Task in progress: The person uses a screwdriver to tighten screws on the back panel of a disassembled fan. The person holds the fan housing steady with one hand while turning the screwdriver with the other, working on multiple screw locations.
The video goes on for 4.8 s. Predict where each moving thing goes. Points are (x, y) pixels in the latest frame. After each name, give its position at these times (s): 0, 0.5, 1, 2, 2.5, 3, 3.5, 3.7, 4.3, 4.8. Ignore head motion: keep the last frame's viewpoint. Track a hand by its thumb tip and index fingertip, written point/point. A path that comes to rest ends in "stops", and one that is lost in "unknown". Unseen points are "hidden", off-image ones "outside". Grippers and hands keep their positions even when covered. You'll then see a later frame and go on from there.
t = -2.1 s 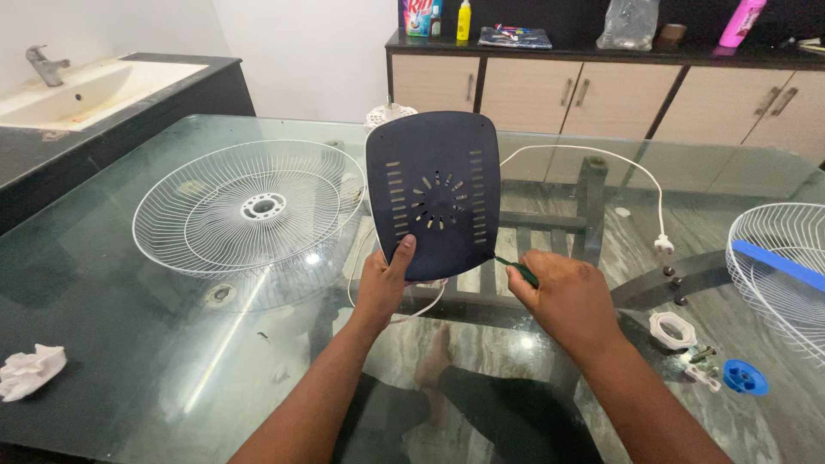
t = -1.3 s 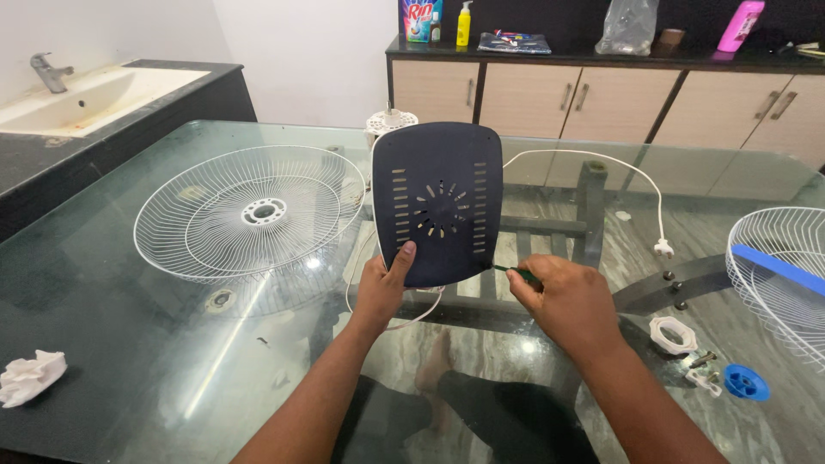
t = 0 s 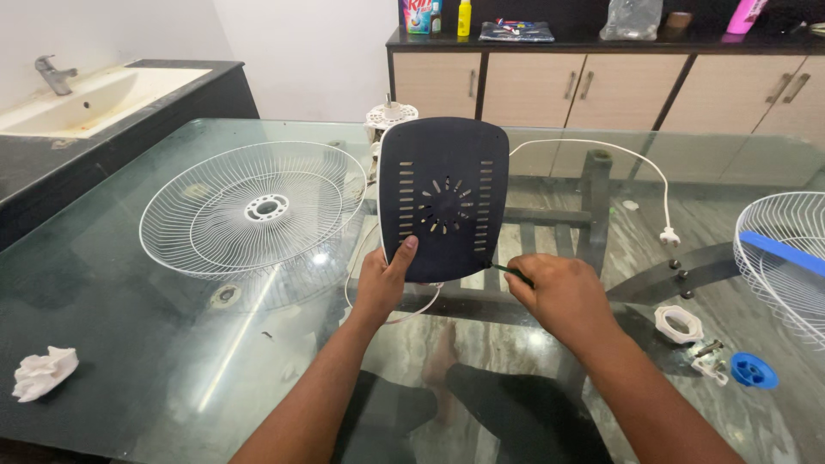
table fan body with dark base panel: (443, 200) (435, 197) (431, 195) (417, 185) (418, 187) (421, 186) (424, 190) (428, 191) (428, 194) (438, 200)
green screwdriver: (518, 273) (529, 268) (521, 268) (532, 261) (527, 262) (525, 267) (524, 270) (523, 270) (525, 275) (507, 270)
left hand: (411, 238)/(418, 264) (408, 238)/(418, 253) (401, 235)/(416, 247) (389, 229)/(407, 229) (391, 229)/(409, 230) (395, 230)/(413, 233) (416, 243)/(416, 242) (417, 243)/(419, 239) (416, 244)/(421, 242) (423, 251)/(426, 253)
right hand: (509, 280)/(511, 272) (512, 265)/(517, 268) (512, 271)/(515, 261) (522, 254)/(527, 241) (512, 262)/(515, 247) (514, 268)/(511, 255) (513, 271)/(512, 261) (513, 272)/(513, 262) (512, 274)/(513, 265) (507, 281)/(508, 268)

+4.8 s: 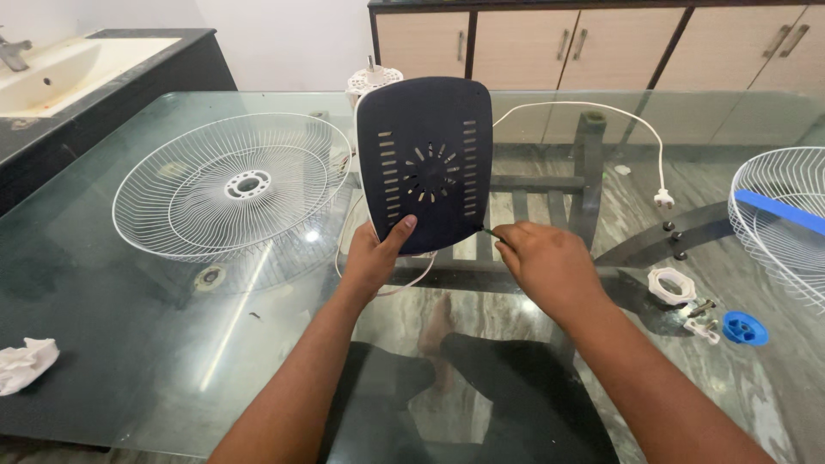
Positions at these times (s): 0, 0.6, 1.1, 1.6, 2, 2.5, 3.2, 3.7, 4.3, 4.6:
table fan body with dark base panel: (424, 165) (434, 177) (440, 177) (441, 179) (440, 180) (439, 183) (436, 177) (440, 180) stops
green screwdriver: (498, 236) (505, 244) (509, 244) (511, 247) (508, 247) (493, 245) (494, 242) (512, 251) (515, 230) (516, 223)
left hand: (411, 219)/(415, 222) (416, 228)/(417, 227) (418, 230)/(418, 232) (420, 232)/(419, 229) (424, 236)/(423, 230) (424, 239)/(425, 228) (423, 239)/(422, 227) (419, 235)/(421, 228) (400, 210)/(392, 201) (393, 202)/(390, 200)
right hand: (498, 247)/(498, 233) (495, 243)/(495, 237) (499, 243)/(495, 244) (503, 240)/(496, 243) (500, 252)/(508, 243) (495, 254)/(504, 252) (498, 244)/(504, 249) (505, 251)/(509, 248) (522, 239)/(511, 219) (509, 226)/(508, 210)

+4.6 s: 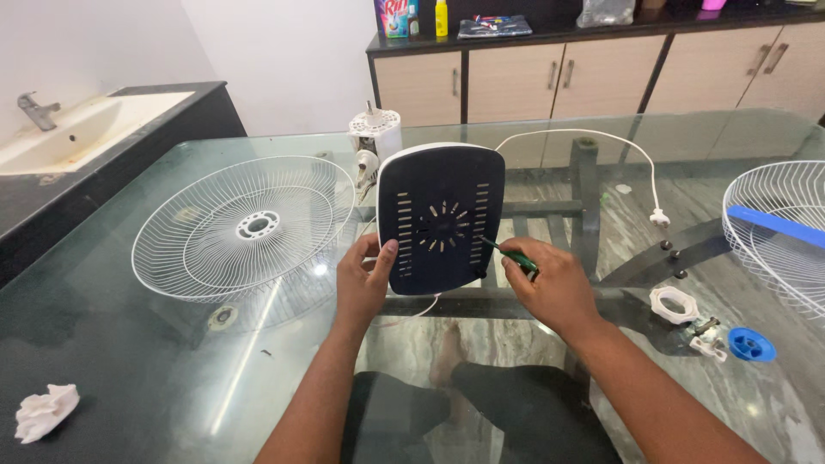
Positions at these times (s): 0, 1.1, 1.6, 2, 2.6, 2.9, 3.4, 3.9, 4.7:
table fan body with dark base panel: (441, 219) (439, 213) (458, 217) (461, 215) stops
green screwdriver: (513, 256) (489, 254) (503, 252) (495, 262) (665, 194) (677, 215) (662, 226) (630, 199) (566, 219)
black rubber foot with screw: (665, 245) (665, 245) (665, 245) (665, 245) hidden hidden hidden (606, 221) (547, 224)
left hand: (393, 241)/(390, 238) (395, 242)/(401, 234) (424, 257)/(425, 251) (426, 258)/(426, 254) (383, 237)/(375, 205) (435, 252)/(426, 271) (409, 252)/(389, 211) (388, 239)/(375, 217) (384, 235)/(383, 220)
right hand: (506, 259)/(504, 244) (485, 271)/(479, 249) (496, 264)/(494, 242) (490, 267)/(487, 250) (640, 219)/(640, 212) (664, 245)/(662, 231) (653, 256)/(652, 241) (605, 230)/(603, 216) (558, 222)/(549, 218)

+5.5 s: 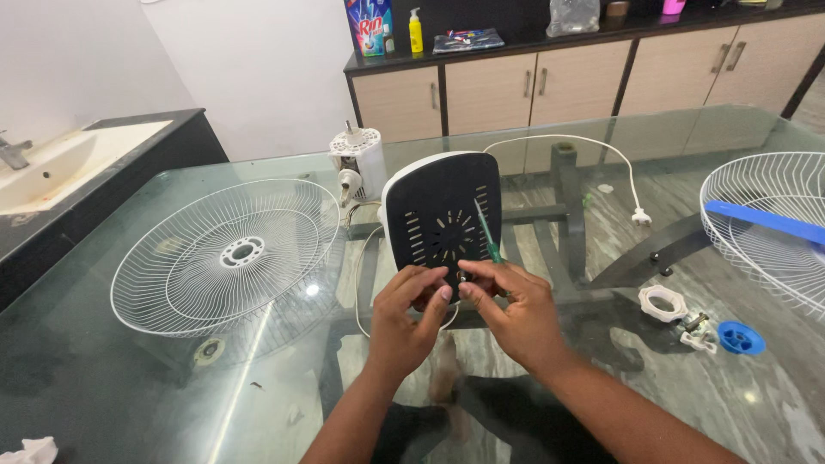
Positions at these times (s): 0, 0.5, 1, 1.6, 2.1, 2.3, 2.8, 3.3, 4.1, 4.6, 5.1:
table fan body with dark base panel: (442, 226) (442, 226) (442, 226) (442, 226) (426, 227) (433, 239) (436, 245) (437, 246) (442, 250) (440, 248) (447, 229)
green screwdriver: (491, 245) (477, 252) (485, 251) (488, 252) (453, 174) (417, 133) (418, 152) (422, 151) (428, 144) (426, 138) (476, 196)
black rubber foot with screw: (455, 273) (454, 287) (455, 290) (459, 295) (425, 217) (402, 171) (398, 182) (401, 187) (406, 190) (398, 181) (398, 175)
left hand: (447, 290)/(447, 272) (448, 293)/(454, 284) (446, 299)/(450, 290) (451, 308)/(454, 294) (401, 206)/(381, 159) (400, 205)/(389, 165) (395, 211)/(402, 189) (402, 217)/(396, 197) (411, 211)/(393, 214) (399, 197)/(397, 207) (407, 193)/(415, 152)
right hand: (463, 290)/(462, 265) (456, 301)/(452, 277) (461, 300)/(460, 285) (465, 304)/(463, 290) (439, 233)/(436, 217) (416, 195)/(412, 181) (414, 206)/(404, 190) (419, 204)/(410, 188) (421, 206)/(414, 174) (409, 203)/(412, 171) (485, 213)/(486, 185)

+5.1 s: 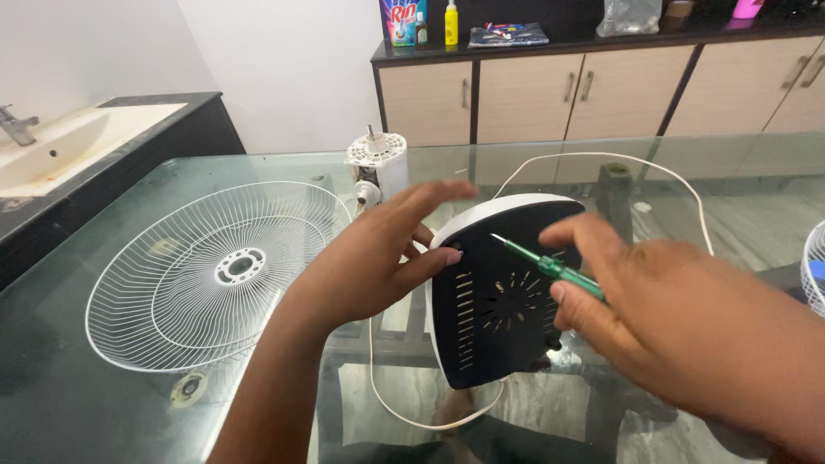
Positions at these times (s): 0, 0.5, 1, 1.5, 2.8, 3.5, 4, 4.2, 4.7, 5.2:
table fan body with dark base panel: (498, 290) (503, 289) (503, 289) (498, 290) (494, 291) (493, 290) (488, 289) (485, 288) (482, 279) (479, 282)
green screwdriver: (552, 267) (520, 271) (524, 277) (517, 275) (511, 270) (512, 265) (504, 277) (493, 281) (479, 283) (471, 282)
black rubber foot with screw: (456, 247) (464, 253) (461, 252) (456, 251) (455, 254) (451, 252) (445, 249) (440, 251) (429, 257) (425, 257)
left hand: (459, 258)/(472, 199) (453, 269)/(475, 246) (460, 271)/(474, 251) (455, 271)/(469, 252) (450, 270)/(465, 251) (446, 271)/(460, 250) (439, 269)/(453, 248) (442, 270)/(458, 248) (425, 273)/(428, 254) (425, 272)/(428, 252)
right hand: (568, 298)/(564, 250) (544, 292)/(540, 279) (555, 286)/(552, 285) (539, 289)/(544, 282) (517, 296)/(542, 270) (524, 293)/(548, 274) (506, 290)/(531, 264) (487, 296)/(511, 271) (467, 294)/(490, 277) (470, 304)/(487, 285)

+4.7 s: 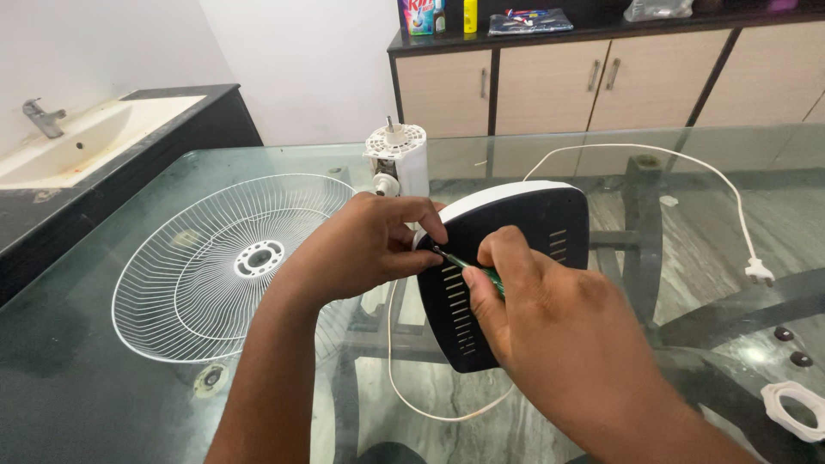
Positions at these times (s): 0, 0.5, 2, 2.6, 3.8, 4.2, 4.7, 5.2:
left hand: (432, 264)/(435, 244) (432, 263)/(435, 242) (441, 259)/(444, 237) (439, 258)/(442, 238) (439, 258)/(444, 237) (439, 258)/(444, 237) (446, 259)/(449, 235) (440, 259)/(456, 233)
right hand: (474, 286)/(499, 268) (477, 296)/(494, 277) (491, 289)/(511, 274) (483, 288)/(512, 283) (482, 281)/(516, 284) (491, 287)/(511, 260) (474, 283)/(498, 261) (497, 284)/(505, 260)

